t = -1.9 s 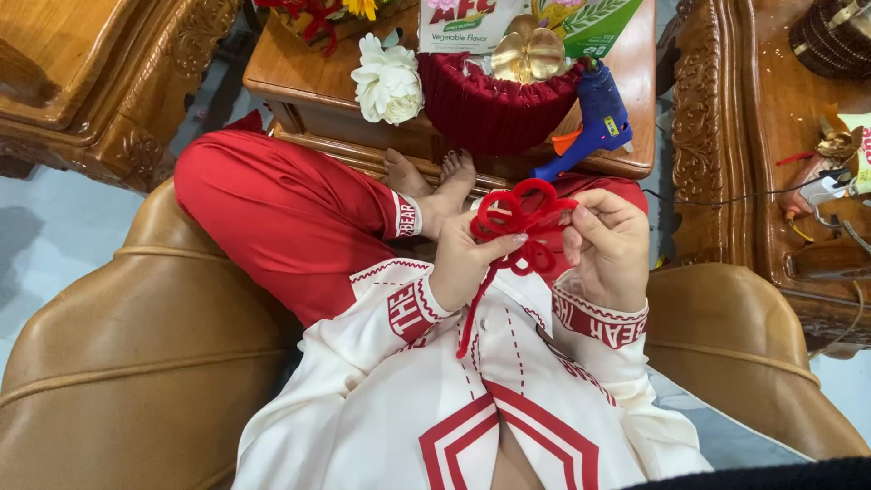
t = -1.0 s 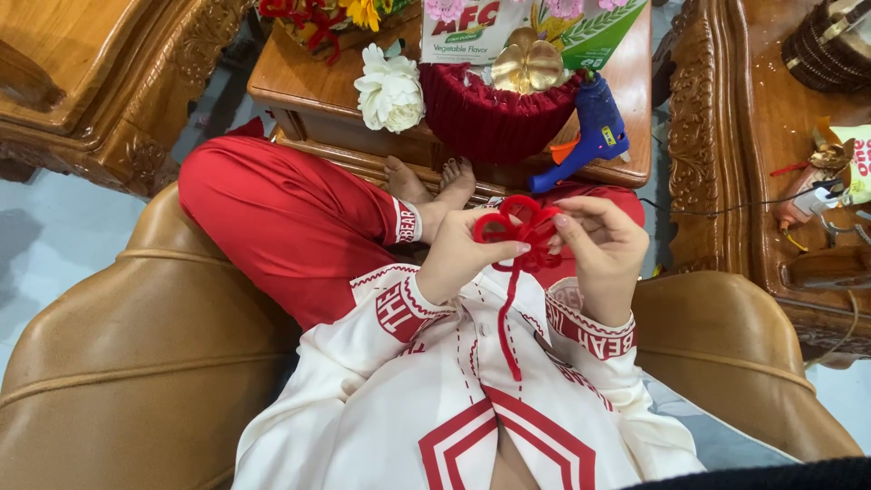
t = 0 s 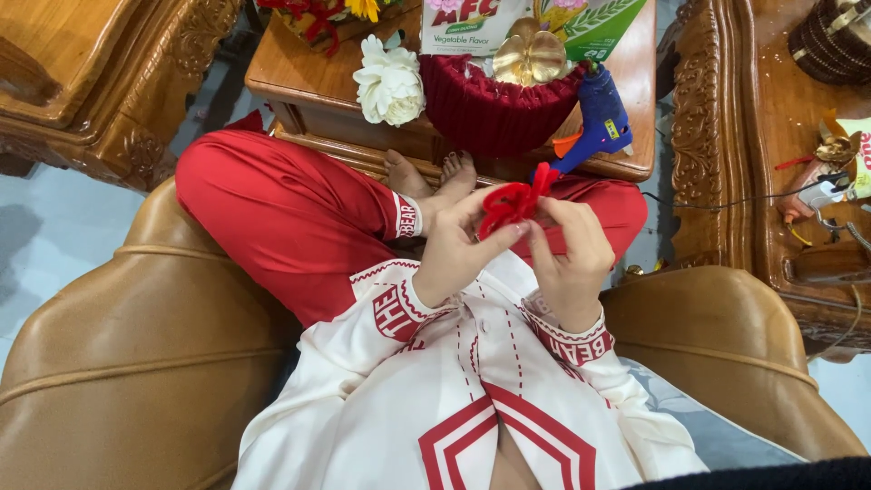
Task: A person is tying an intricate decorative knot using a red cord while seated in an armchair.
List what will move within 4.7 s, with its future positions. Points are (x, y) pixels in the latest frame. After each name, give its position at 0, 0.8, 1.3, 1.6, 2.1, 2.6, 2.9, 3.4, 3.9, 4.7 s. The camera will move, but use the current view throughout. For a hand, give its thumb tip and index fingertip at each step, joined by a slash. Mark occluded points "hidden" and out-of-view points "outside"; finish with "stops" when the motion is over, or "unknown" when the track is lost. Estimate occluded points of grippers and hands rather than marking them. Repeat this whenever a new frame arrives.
red looped cord knot: (517, 203) (527, 232) (512, 226) (519, 231) (526, 234) (534, 237) (538, 238) (538, 234) (539, 207) (521, 208)
left hand: (526, 229)/(514, 182) (526, 254)/(495, 178) (518, 238)/(494, 208) (523, 249)/(510, 220) (514, 230)/(508, 206) (504, 213)/(509, 211) (501, 214)/(506, 220) (503, 215)/(511, 217) (498, 198)/(500, 161) (495, 209)/(483, 192)
right hand: (530, 213)/(538, 196) (532, 246)/(534, 220) (518, 281)/(514, 244) (522, 248)/(525, 231) (506, 245)/(523, 233) (527, 231)/(535, 236) (528, 239)/(539, 233) (524, 228)/(530, 228) (541, 209)/(544, 218) (525, 206)/(532, 192)

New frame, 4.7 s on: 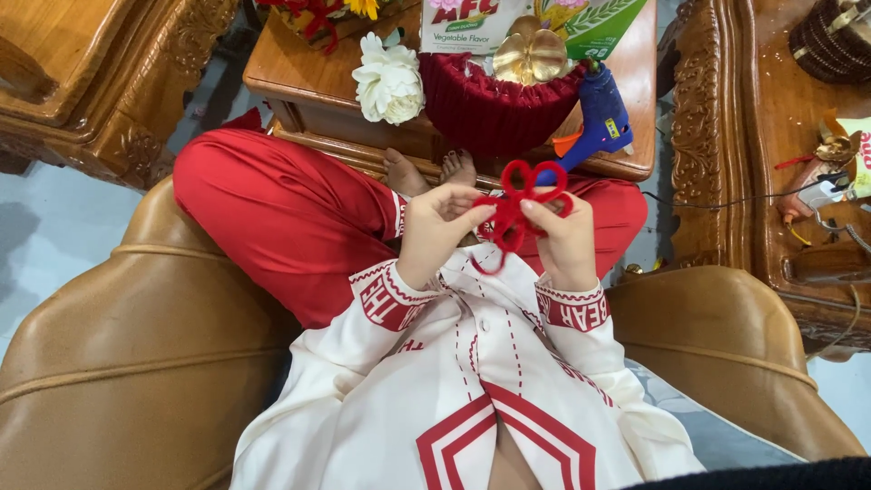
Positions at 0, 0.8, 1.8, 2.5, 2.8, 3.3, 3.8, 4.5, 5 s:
red looped cord knot: (520, 207) (518, 213) (519, 218) (520, 215) (519, 220) (516, 232) (513, 235) (516, 216) (536, 207)
left hand: (494, 208)/(482, 191) (488, 190)/(496, 187) (506, 209)/(507, 189) (515, 220)/(509, 220) (512, 222)/(506, 221) (513, 234)/(501, 236) (510, 235)/(495, 238) (512, 224)/(501, 183) (516, 238)/(492, 181)
right hand: (524, 206)/(531, 191) (517, 210)/(531, 194) (509, 223)/(524, 208) (522, 221)/(526, 213) (515, 225)/(520, 212) (508, 235)/(515, 237) (502, 236)/(515, 247) (512, 227)/(528, 191) (541, 215)/(572, 178)

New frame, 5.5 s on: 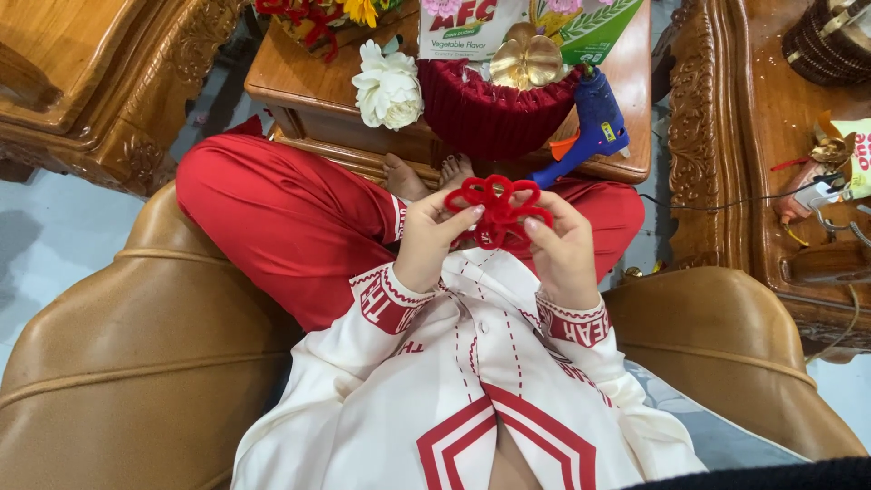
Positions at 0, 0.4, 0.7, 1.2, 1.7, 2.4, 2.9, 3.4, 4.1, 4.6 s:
red looped cord knot: (497, 212) (499, 222) (495, 222) (493, 210) (525, 202) (533, 207) (535, 210) (528, 213) (512, 210) (491, 224)
left hand: (491, 203)/(487, 193) (496, 230)/(484, 191) (502, 229)/(488, 192) (485, 225)/(493, 234) (496, 263)/(514, 253) (483, 222)/(491, 224) (485, 225)/(493, 227) (487, 225)/(491, 230) (478, 221)/(467, 178) (494, 240)/(486, 217)
right hand: (525, 219)/(525, 190) (530, 211)/(524, 206) (545, 199)/(531, 192) (523, 228)/(505, 206) (533, 211)/(539, 194) (547, 205)/(543, 194) (541, 212)/(549, 196) (534, 216)/(546, 204) (522, 215)/(536, 204) (505, 224)/(519, 208)

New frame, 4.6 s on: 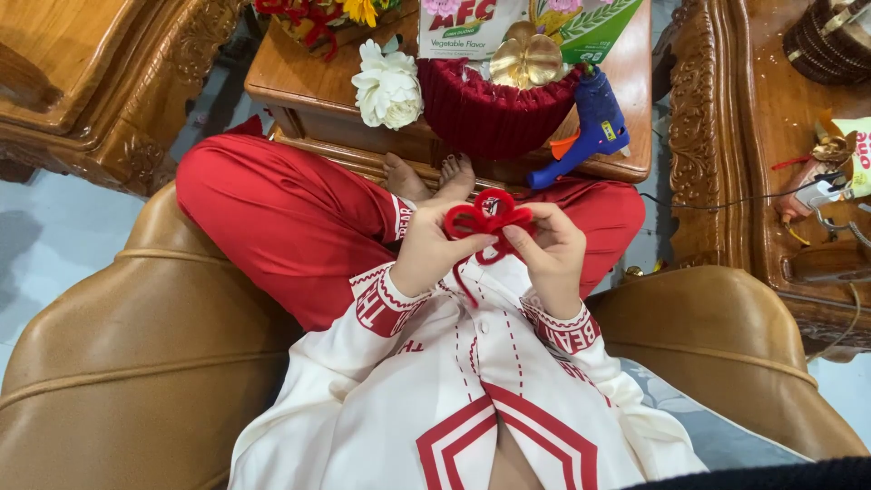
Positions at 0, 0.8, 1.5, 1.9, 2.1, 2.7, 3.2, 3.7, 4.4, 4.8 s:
red looped cord knot: (490, 223) (495, 218) (521, 210) (504, 267) (504, 263) (509, 252) (506, 239) (505, 246) (520, 236) (516, 240)
left hand: (493, 239)/(485, 216) (491, 241)/(503, 231) (483, 246)/(496, 216) (512, 279)/(510, 234) (515, 297)/(516, 239) (510, 255)/(507, 244) (504, 233)/(496, 228) (510, 218)/(513, 193) (511, 219)/(506, 198) (509, 230)/(510, 228)
right hand: (505, 224)/(518, 208) (507, 261)/(504, 224) (544, 224)/(551, 203) (509, 249)/(512, 231) (507, 246)/(511, 232) (521, 238)/(531, 215) (488, 254)/(505, 223) (496, 257)/(513, 240) (513, 245)/(537, 234) (507, 244)/(526, 231)

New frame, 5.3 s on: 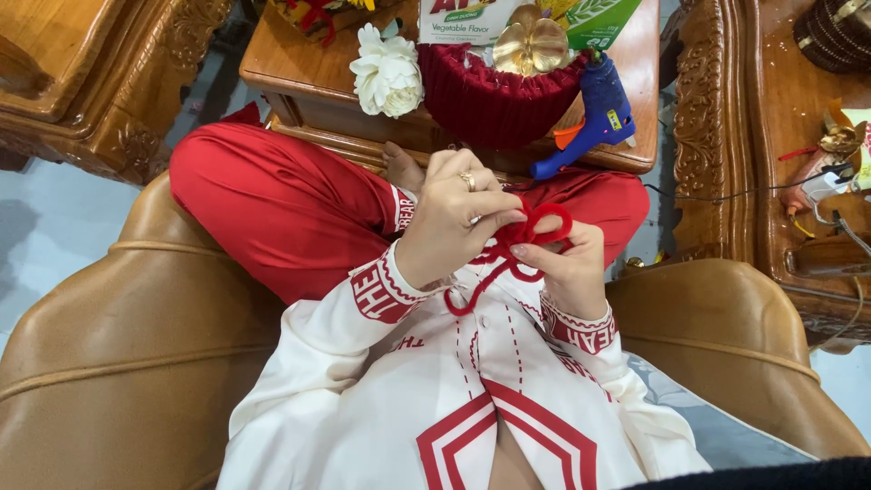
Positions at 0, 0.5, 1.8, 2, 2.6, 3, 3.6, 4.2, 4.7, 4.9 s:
red looped cord knot: (520, 235) (528, 231) (539, 215) (531, 215) (539, 219) (545, 224) stops
left hand: (527, 209)/(519, 210) (529, 224)/(528, 215) (531, 218)/(518, 211) (518, 207)/(509, 205) (517, 222)/(521, 218) (522, 227)/(531, 226) (527, 232)/(539, 243) (541, 232)/(551, 223) (534, 226)/(543, 220) (538, 233)/(546, 227)
right hand: (508, 249)/(528, 231) (529, 229)/(529, 226) (550, 216)/(546, 214) (537, 226)/(535, 216) (535, 230)/(543, 223) (531, 228)/(545, 219) (541, 222)/(549, 218) (547, 224)/(547, 231) (540, 225)/(551, 221) (547, 223)/(553, 225)

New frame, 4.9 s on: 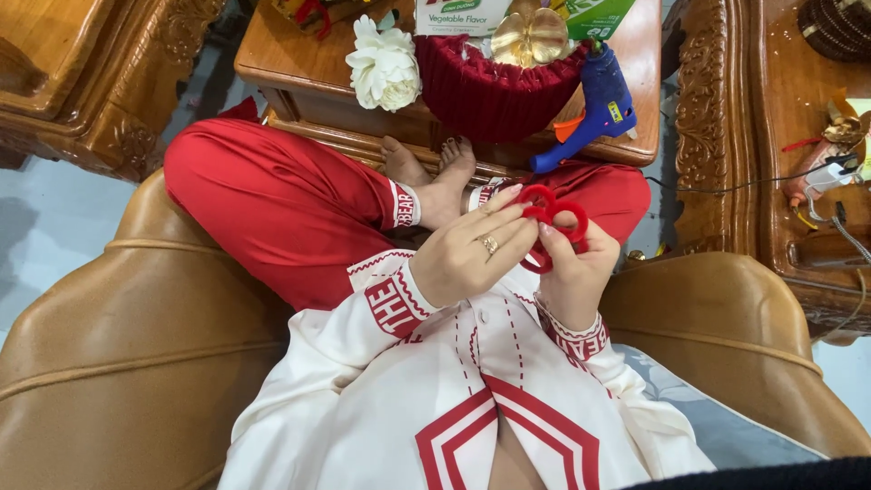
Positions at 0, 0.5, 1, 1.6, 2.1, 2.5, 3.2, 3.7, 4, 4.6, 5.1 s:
red looped cord knot: (550, 222) (545, 228) (542, 221) (541, 224) (545, 237) (556, 240) (549, 238) (535, 223) (540, 229) (541, 215) (532, 220)
left hand: (535, 231)/(543, 225) (521, 227)/(523, 213) (529, 226)/(526, 217) (529, 215)/(541, 213) (539, 241)/(537, 215) (533, 233)/(544, 222) (533, 218)/(553, 210) (542, 242)/(549, 245) (539, 251)/(548, 271) (552, 241)/(523, 188) (538, 237)/(533, 203)
right hand: (546, 219)/(551, 221) (565, 226)/(564, 223) (543, 221)/(549, 217) (541, 217)/(547, 213) (538, 236)/(556, 204) (551, 236)/(564, 211) (526, 231)/(534, 205) (547, 218)/(548, 198) (551, 213)/(557, 197) (567, 206)/(576, 193) (583, 198)/(567, 193)

